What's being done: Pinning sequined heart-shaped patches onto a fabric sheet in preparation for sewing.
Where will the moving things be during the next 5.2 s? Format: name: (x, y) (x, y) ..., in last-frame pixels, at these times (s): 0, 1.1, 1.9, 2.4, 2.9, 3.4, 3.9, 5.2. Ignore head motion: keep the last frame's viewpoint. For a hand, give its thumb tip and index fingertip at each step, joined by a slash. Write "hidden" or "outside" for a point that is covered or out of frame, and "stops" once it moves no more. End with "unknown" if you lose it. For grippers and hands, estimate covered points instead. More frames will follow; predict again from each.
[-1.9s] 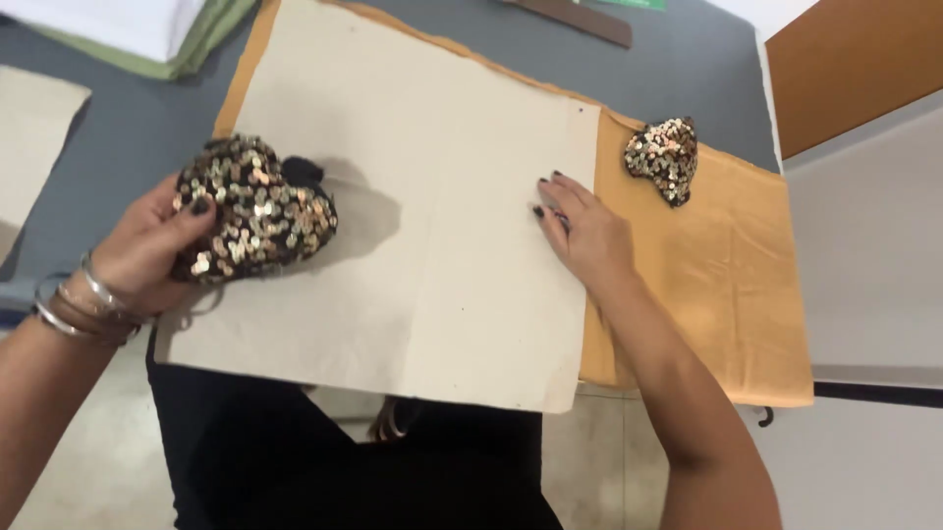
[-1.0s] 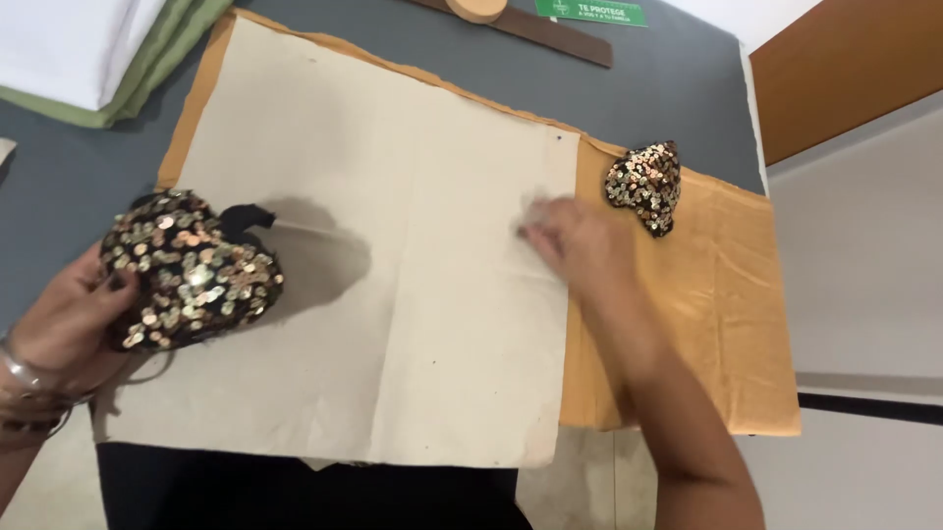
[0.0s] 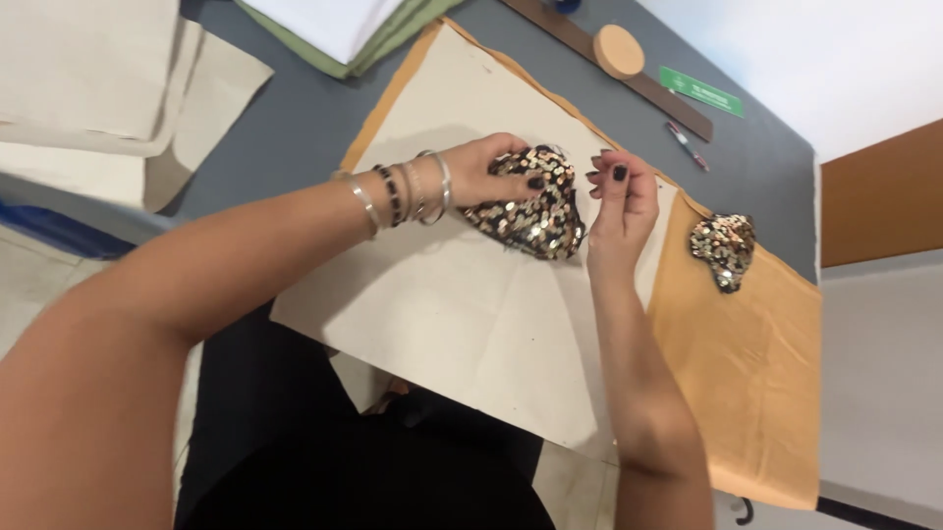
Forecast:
cream pattern sheet: (486, 258) (486, 258) (486, 258) (466, 246) (468, 244) (463, 236) stops
orange fabric: (729, 353) (729, 353) (729, 353) (715, 352) (716, 351) (703, 339) (698, 339) (684, 331)
sewing pin: hidden hidden (447, 108) (427, 116) (431, 114) (422, 114) (407, 110) hidden
left hand: (543, 198)/(533, 165) (520, 207)/(532, 165) (366, 125)/(368, 110) (391, 98)/(373, 87) (418, 109)/(404, 79) (408, 116)/(403, 78) (413, 112)/(402, 80) (392, 123)/(387, 92)
right hand: (619, 169)/(604, 158) (568, 192)/(567, 185) (468, 102)/(464, 104) (445, 108)/(444, 112) (449, 106)/(448, 109) (436, 104)/(438, 108) (418, 106)/(420, 113) (419, 110)/(427, 97)

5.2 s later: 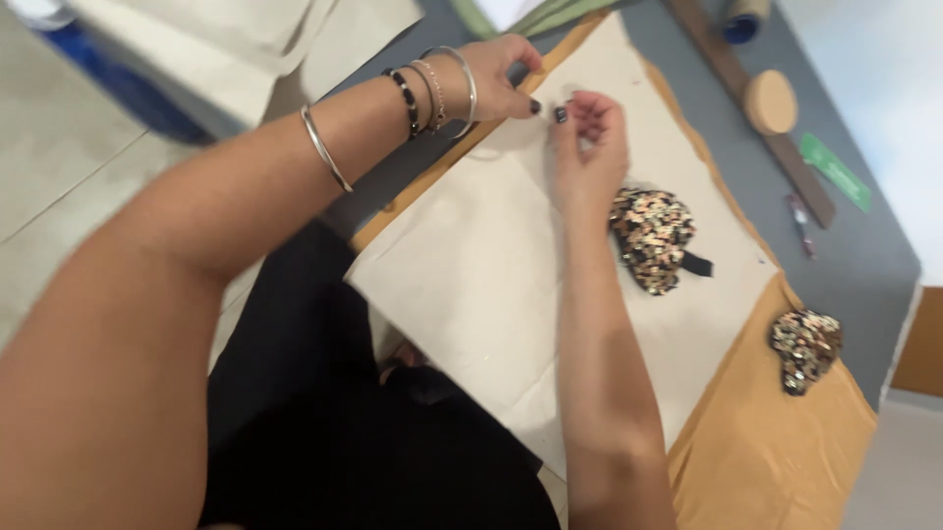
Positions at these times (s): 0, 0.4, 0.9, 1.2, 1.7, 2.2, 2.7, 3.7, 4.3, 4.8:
cream pattern sheet: (548, 258) (552, 260) (552, 260) (552, 260) (552, 260) (554, 255) (564, 255) (549, 258) (569, 259) (572, 254)
orange fabric: (774, 449) (763, 454) (743, 456) (735, 453) (743, 447) (746, 441) (755, 444) (768, 451) (775, 448) (771, 438)
left hand: (529, 114)/(533, 76) (423, 248)/(419, 184) (352, 240)/(355, 242) (358, 255)/(360, 257) (351, 245)/(355, 268) (345, 238)/(350, 264) (383, 280)/(381, 274) (384, 279)/(379, 279) (396, 282)/(388, 278) (395, 283)/(392, 276)
right hand: (563, 109)/(577, 99) (559, 115)/(580, 100) (501, 182)/(507, 161) (411, 301)/(434, 210) (406, 319)/(426, 223) (402, 345)/(407, 244) (401, 347)/(402, 252) (687, 265)/(680, 244) (709, 264)/(709, 262) (445, 253)/(448, 260)

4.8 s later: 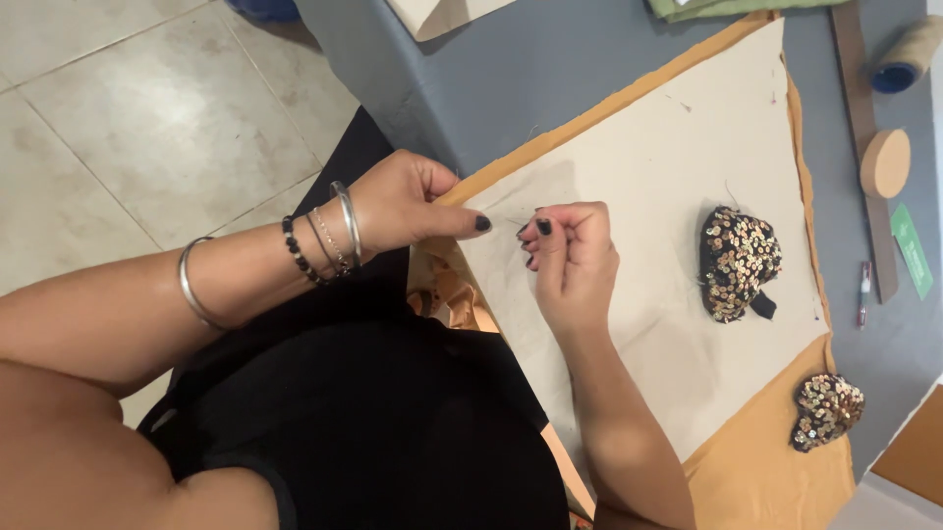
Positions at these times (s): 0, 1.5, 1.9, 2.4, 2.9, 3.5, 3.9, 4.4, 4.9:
orange fabric: (774, 483) (766, 487) (760, 482) (746, 493) (758, 500) stops
sewing pin: hidden hidden hidden hidden hidden hidden (752, 337) (715, 389) (707, 399)
left hand: (480, 229)/(474, 221) (497, 229)/(499, 224) (457, 214)/(449, 188) (432, 198)/(422, 173) (459, 163)/(450, 125) (681, 300)/(738, 297) (678, 309)/(719, 301) (701, 407)/(732, 380) (698, 407)/(716, 388)
right hand: (550, 214)/(545, 223) (519, 221)/(519, 215) (501, 233)/(521, 187) (594, 336)/(649, 288) (731, 413)/(761, 398) (746, 293)/(756, 285) (789, 379)/(793, 373) (747, 421)/(750, 410) (739, 423)/(736, 417)

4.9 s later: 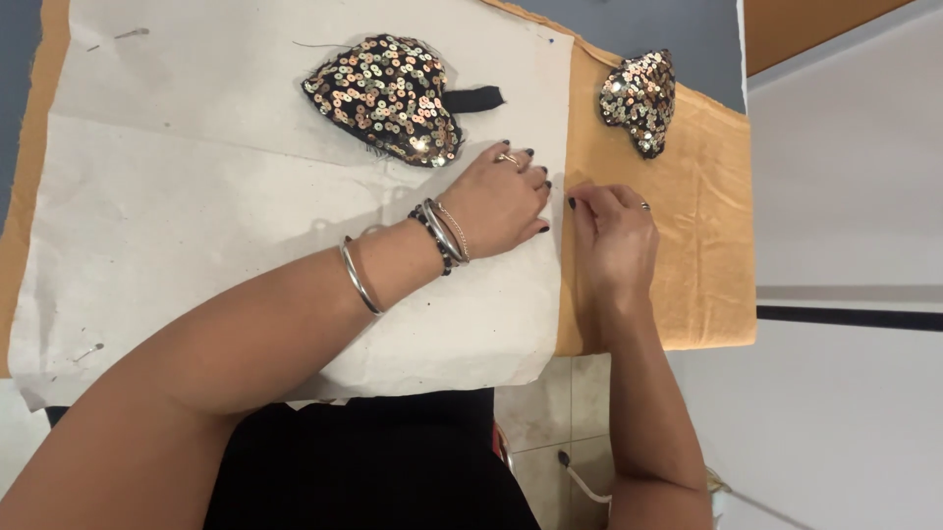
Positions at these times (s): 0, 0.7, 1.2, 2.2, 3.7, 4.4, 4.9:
cream pattern sheet: (309, 184) (309, 184) (309, 184) (309, 184) (329, 204) (335, 209) (353, 191)
orange fabric: (678, 213) (678, 213) (678, 213) (678, 213) (657, 243) (640, 244) (613, 251)
left hand: (542, 224)/(543, 191) (545, 222)/(544, 188) (540, 214)/(539, 186) (541, 215)/(555, 188) outside outside outside
right hand: (577, 203)/(573, 200) (569, 198)/(569, 193) (567, 194)/(566, 188) (597, 192)/(605, 171) (698, 169)/(692, 148) (696, 105)/(691, 102) (706, 78)/(700, 80)

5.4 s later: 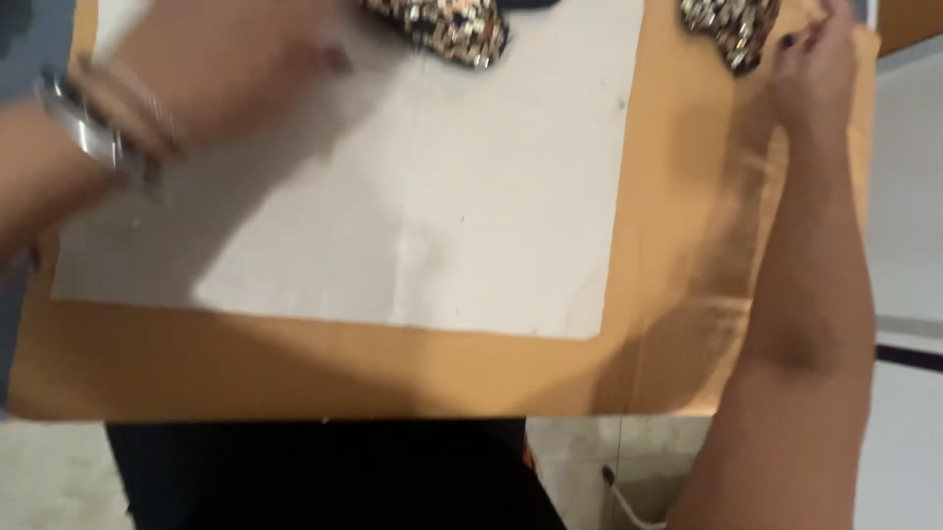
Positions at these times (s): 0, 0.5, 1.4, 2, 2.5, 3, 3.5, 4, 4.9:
small sequined heart: (729, 21) (729, 21) (729, 21) (729, 21) outside (739, 143) (718, 129) (734, 172) (734, 172)
right hand: (805, 43)/(818, 16) (506, 317)/(502, 237) (619, 340)/(623, 325) (653, 272)/(661, 259) (716, 19)/outside (770, 191)/(790, 147) (711, 120)/(748, 82) (629, 35)/(616, 5) outside

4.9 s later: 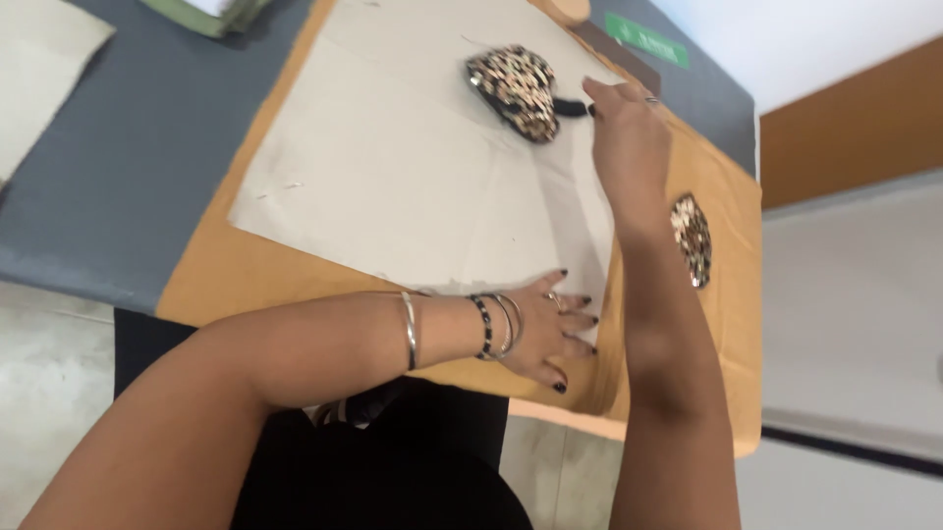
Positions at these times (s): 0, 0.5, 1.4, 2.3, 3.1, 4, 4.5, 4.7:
sewing pin: hidden (610, 322) (565, 332) stops
left hand: (567, 385)/(597, 352) (534, 306)/(528, 313) (532, 320)/(533, 322) (534, 318)/(529, 314) (537, 316)/(539, 313) stops
right hand: (610, 112)/(586, 83) (620, 333)/(614, 325) (585, 341)/(575, 342) (581, 345)/(573, 341) stops

